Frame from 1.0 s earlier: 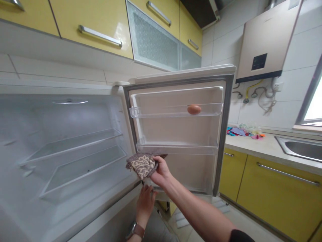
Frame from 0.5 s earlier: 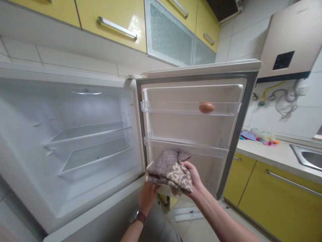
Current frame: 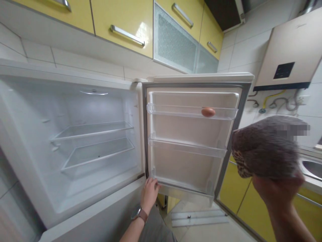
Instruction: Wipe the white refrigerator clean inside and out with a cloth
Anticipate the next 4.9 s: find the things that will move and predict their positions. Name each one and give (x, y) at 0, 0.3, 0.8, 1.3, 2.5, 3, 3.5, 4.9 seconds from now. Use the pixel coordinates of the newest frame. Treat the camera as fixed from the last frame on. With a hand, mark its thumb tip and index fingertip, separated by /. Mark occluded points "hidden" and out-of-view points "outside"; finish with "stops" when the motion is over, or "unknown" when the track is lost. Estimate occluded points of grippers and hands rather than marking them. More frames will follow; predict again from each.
brown patterned cloth: (267, 148) (207, 147) (156, 143) (192, 147) (163, 142) (231, 133) (200, 131) (162, 128)
right hand: (245, 158)/(250, 141) (208, 153)/(200, 142) (151, 143)/(150, 139) (191, 150)/(190, 144) (163, 143)/(162, 140) (230, 142)/(236, 130) (207, 135)/(198, 134) (159, 128)/(158, 128)

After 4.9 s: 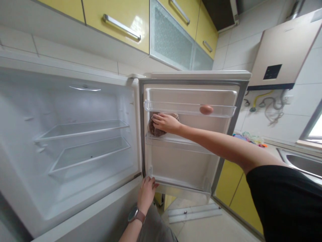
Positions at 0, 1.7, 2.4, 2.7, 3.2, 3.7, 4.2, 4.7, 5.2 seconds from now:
brown patterned cloth: (160, 125) (161, 127) (177, 129) (185, 130) (170, 132) (193, 133) (163, 131) (199, 135) (222, 108)

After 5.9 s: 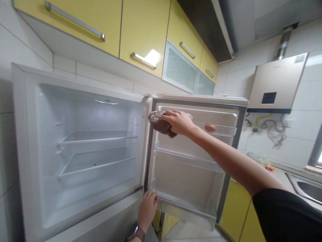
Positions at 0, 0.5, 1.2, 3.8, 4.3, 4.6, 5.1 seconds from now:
brown patterned cloth: (164, 123) (166, 125) (215, 129) (192, 120) (170, 118) (184, 119) (173, 117)
right hand: (170, 124)/(163, 121) (175, 124)/(167, 121) (223, 129)/(212, 124) (202, 119)/(192, 116) (173, 118)/(167, 117) (181, 117)/(180, 118) (173, 118)/(166, 115)

